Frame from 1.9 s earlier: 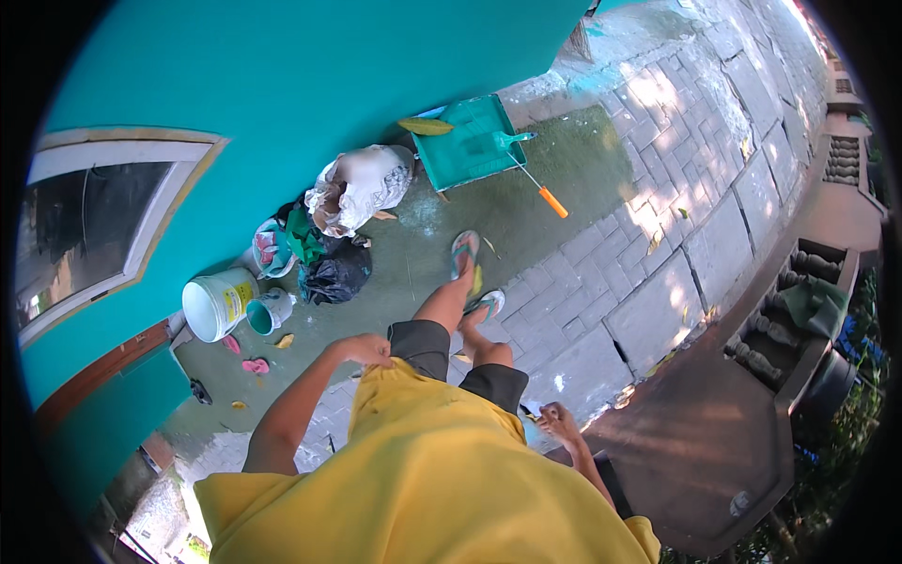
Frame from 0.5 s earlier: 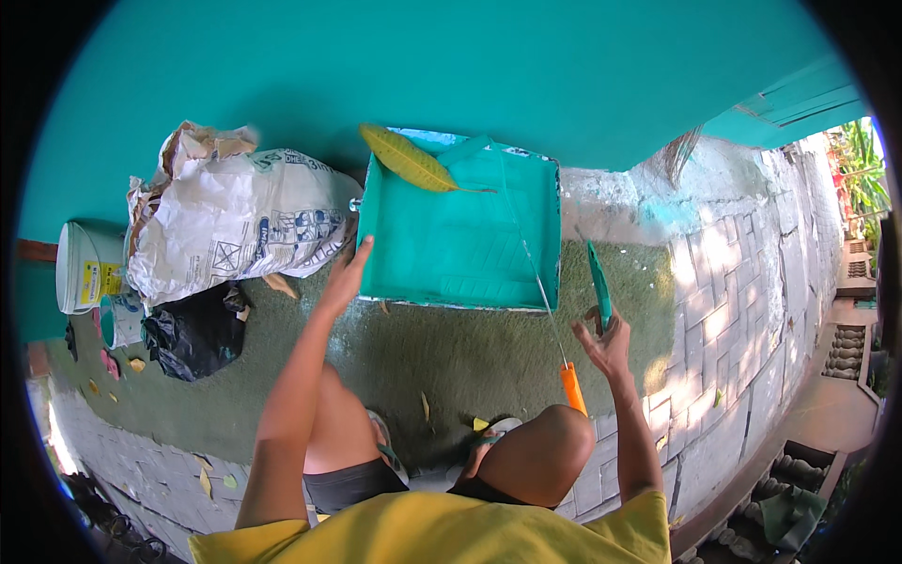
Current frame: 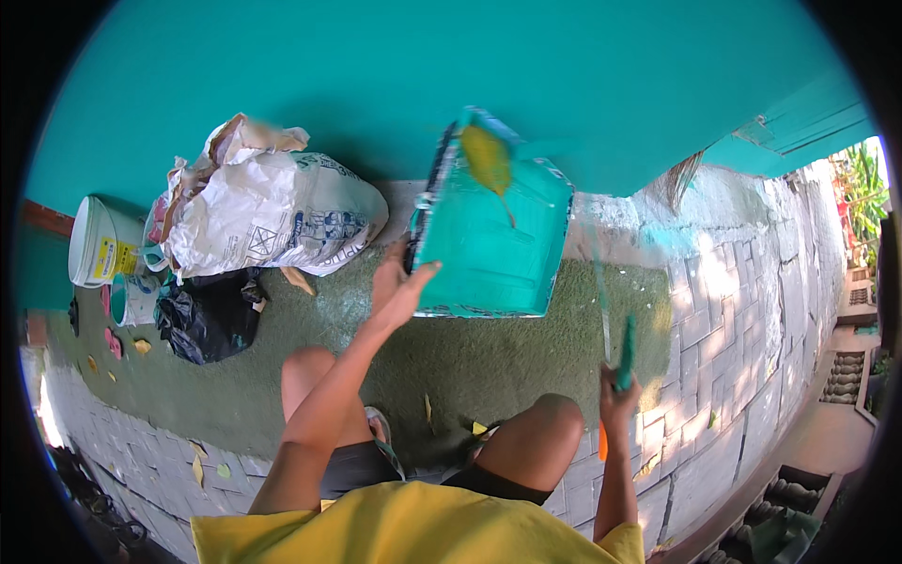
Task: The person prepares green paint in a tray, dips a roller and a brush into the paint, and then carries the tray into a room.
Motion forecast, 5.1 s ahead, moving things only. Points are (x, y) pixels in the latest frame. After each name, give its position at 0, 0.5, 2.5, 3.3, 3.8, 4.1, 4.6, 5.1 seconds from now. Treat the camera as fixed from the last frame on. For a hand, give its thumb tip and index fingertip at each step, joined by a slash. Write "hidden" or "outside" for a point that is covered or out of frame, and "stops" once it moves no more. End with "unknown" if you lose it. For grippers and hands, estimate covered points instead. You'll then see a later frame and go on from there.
green paint tray: (489, 233) (659, 271) (576, 328) (576, 296) (578, 298) (569, 297) stops
paint roller with orange handle: (605, 324) (745, 456) (727, 383) (634, 333) (603, 334) (598, 335) (596, 358) (596, 358)
green-coated paintbrush: (626, 355) (725, 490) (733, 395) (623, 386) (600, 368) (604, 357) (611, 314) (610, 312)
large yellow leaf: (486, 159) (680, 264) (692, 352) (645, 297) stops
left hand: (434, 266)/(407, 242) (611, 302)/(596, 274) (531, 383)/(530, 380) (560, 360)/(548, 361) (509, 303)/(504, 304) (490, 325)/(487, 324) (429, 286)/(423, 280) (417, 248)/(407, 237)
right hand: (606, 371)/(610, 378) (698, 491)/(688, 501) (720, 371)/(718, 371) (607, 409)/(611, 407) (591, 389)/(593, 390) (603, 380)/(610, 380) (617, 330)/(630, 325) (442, 229)/(449, 209)

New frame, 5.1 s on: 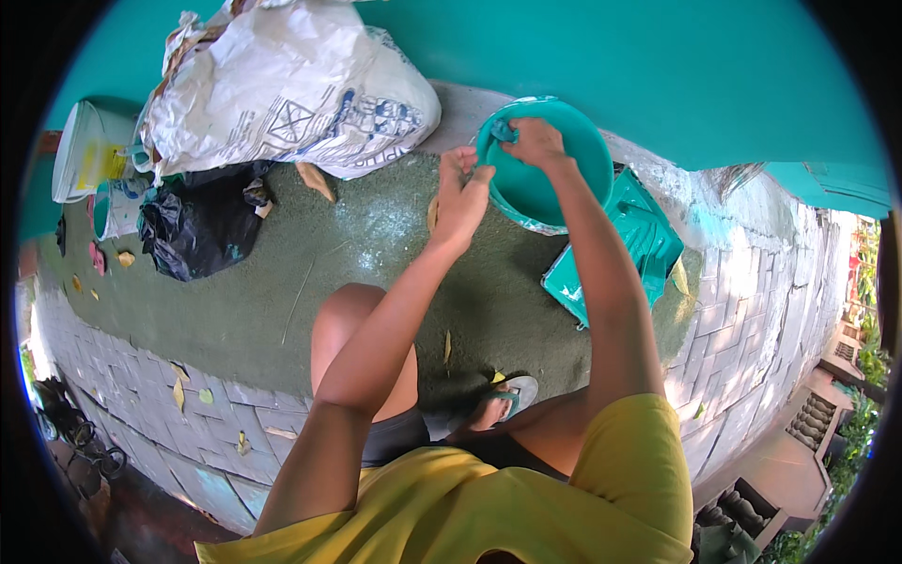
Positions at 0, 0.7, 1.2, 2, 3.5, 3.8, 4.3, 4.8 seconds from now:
orange bucket of green paint: (544, 165) (544, 165) (539, 163) (550, 169) (598, 211) stops
green-coated putty knife: (503, 133) (539, 155) (531, 175) (517, 189) (557, 220) (561, 224) (566, 229) (569, 232)
left hand: (488, 166)/(473, 151) (435, 147)/(423, 134) (491, 176)/(493, 182) (496, 187)/(493, 176) (557, 219)/(554, 209) (554, 221)/(550, 210) (557, 225)/(556, 209) (558, 223)/(559, 215)
right hand: (503, 149)/(513, 129) (546, 152)/(552, 145) (538, 178)/(546, 174) (527, 200)/(540, 203) (555, 230)/(563, 228) (557, 232)/(568, 231) (560, 236)/(568, 236) (564, 239)/(571, 237)

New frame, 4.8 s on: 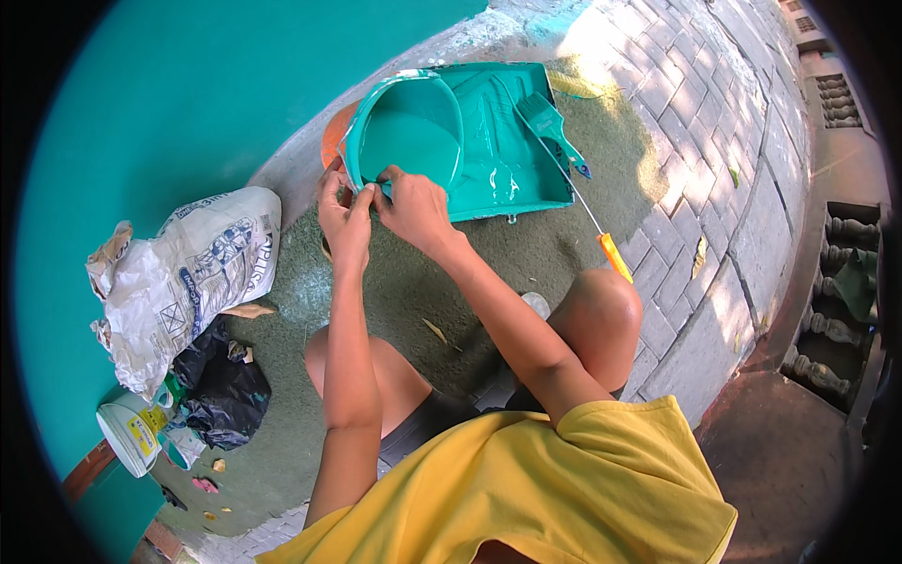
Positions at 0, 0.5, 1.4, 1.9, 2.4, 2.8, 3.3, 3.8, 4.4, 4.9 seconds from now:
orange bucket of green paint: (399, 138) (399, 138) (400, 138) (400, 138) (395, 149) (388, 149) (392, 149) (391, 149) (360, 158) (320, 163)
green-coated putty knife: (376, 183) (377, 184) (378, 184) (379, 185) (445, 156) (470, 170) (461, 161) (485, 162) (394, 129) (340, 181)
left hand: (367, 185)/(358, 181) (370, 186)/(360, 184) (370, 185)/(361, 180) (370, 185)/(359, 171) (370, 187)/(356, 170) (362, 183)/(353, 177) (368, 180)/(355, 184) (366, 183)/(354, 178) (331, 199)/(325, 194) (300, 216)/(293, 212)

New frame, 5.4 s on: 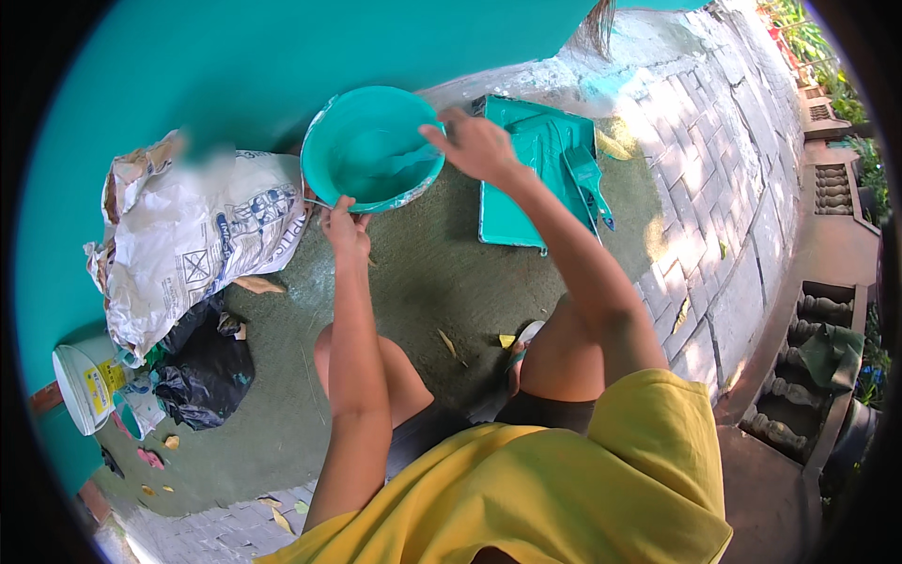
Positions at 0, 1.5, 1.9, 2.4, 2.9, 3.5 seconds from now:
paint roller with orange handle: (584, 204) (578, 311) (567, 292) (571, 312) (570, 296) (569, 302)
left hand: (352, 198)/(341, 188) (421, 200)/(422, 199) (419, 196)/(424, 197) (415, 196)/(418, 197) stops
right hand: (428, 132)/(447, 120) (602, 403)/(602, 377) (590, 389)/(593, 360) (601, 406)/(599, 380) (597, 387)/(596, 359) (601, 392)/(601, 366)

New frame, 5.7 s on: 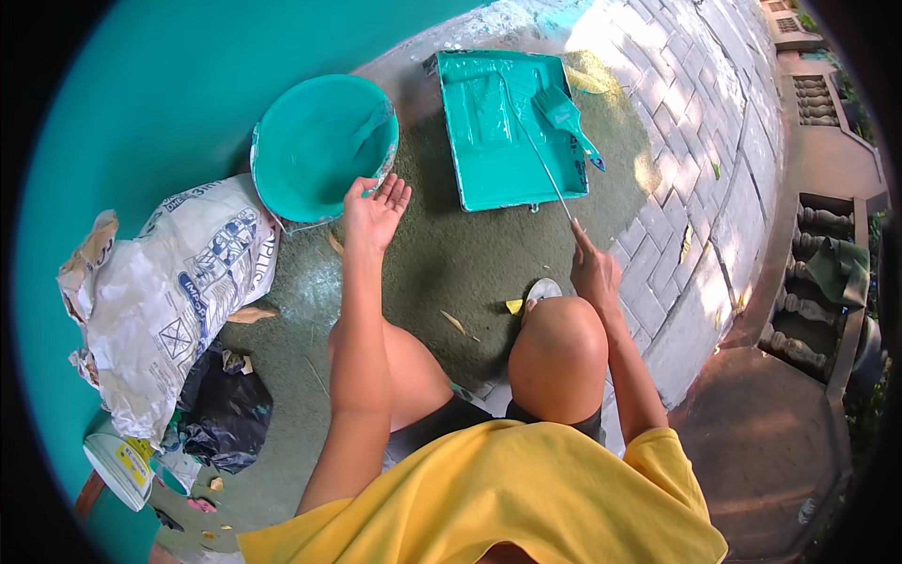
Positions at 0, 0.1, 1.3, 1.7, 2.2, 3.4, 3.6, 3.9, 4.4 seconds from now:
green paint tray: (512, 130) (512, 130) (512, 130) (512, 130) (512, 130) (511, 124) (508, 128) (519, 128) (680, 100)
paint roller with orange handle: (545, 166) (549, 176) (548, 176) (562, 176) (566, 217) (544, 187) (552, 197) (575, 199) (725, 214)
green-coated paintbrush: (565, 121) (565, 121) (565, 121) (565, 121) (565, 121) (565, 121) (565, 120) (580, 116) (746, 83)
left hand: (375, 179)/(386, 179) (376, 179)/(387, 180) (371, 180)/(385, 180) (372, 180)/(385, 179) (371, 181)/(384, 179) (441, 148)/(450, 164) (453, 145)/(459, 169) (469, 147)/(471, 159) (628, 213)/(564, 227)
right hand: (580, 245)/(575, 218) (587, 266)/(582, 239) (584, 268)/(580, 242) (593, 270)/(592, 246) (596, 313)/(597, 287) (598, 163)/(586, 164) (587, 156)/(575, 151) (611, 176)/(607, 156) (777, 163)/(749, 147)

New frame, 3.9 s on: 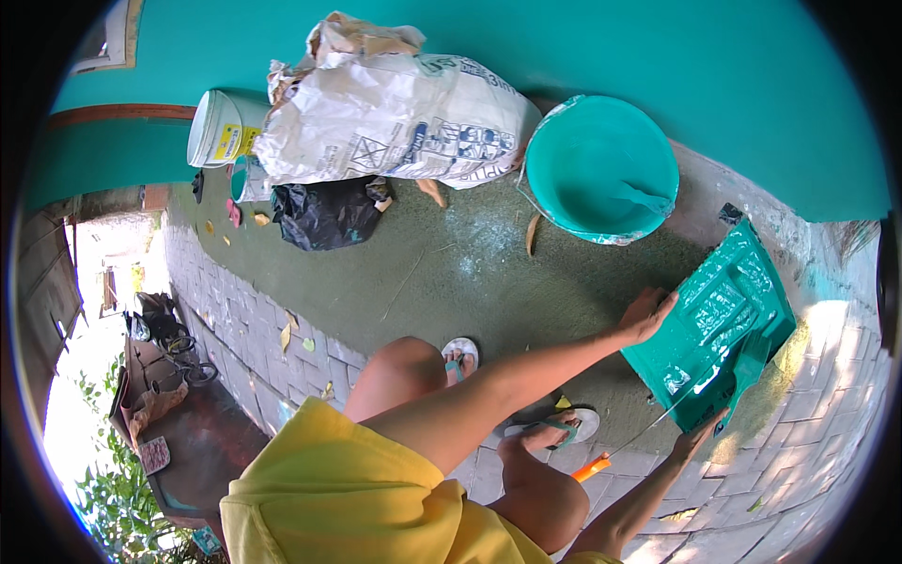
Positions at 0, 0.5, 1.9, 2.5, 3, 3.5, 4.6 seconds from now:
green paint tray: (712, 327) (779, 503) (68, 271) (85, 238) (92, 184) (94, 149) (122, 70)
paint roller with orange handle: (676, 405) (706, 543) (86, 249) (98, 222) (101, 174) (104, 144) (125, 73)
green-coated paintbrush: (747, 369) (817, 508) (56, 235) (78, 214) (88, 163) (94, 132) (120, 61)
left hand: (675, 296)/(666, 299) (666, 491)/(643, 437) (80, 304)/(95, 289) (89, 260)/(100, 251) (92, 203)/(101, 196) (97, 161)/(103, 156) (125, 69)/(131, 66)
right hand: (709, 424)/(726, 409) (763, 563)/(773, 532) (66, 221)/(84, 211) (88, 203)/(100, 190) (95, 158)/(107, 146) (97, 134)/(106, 127) (112, 76)/(122, 70)

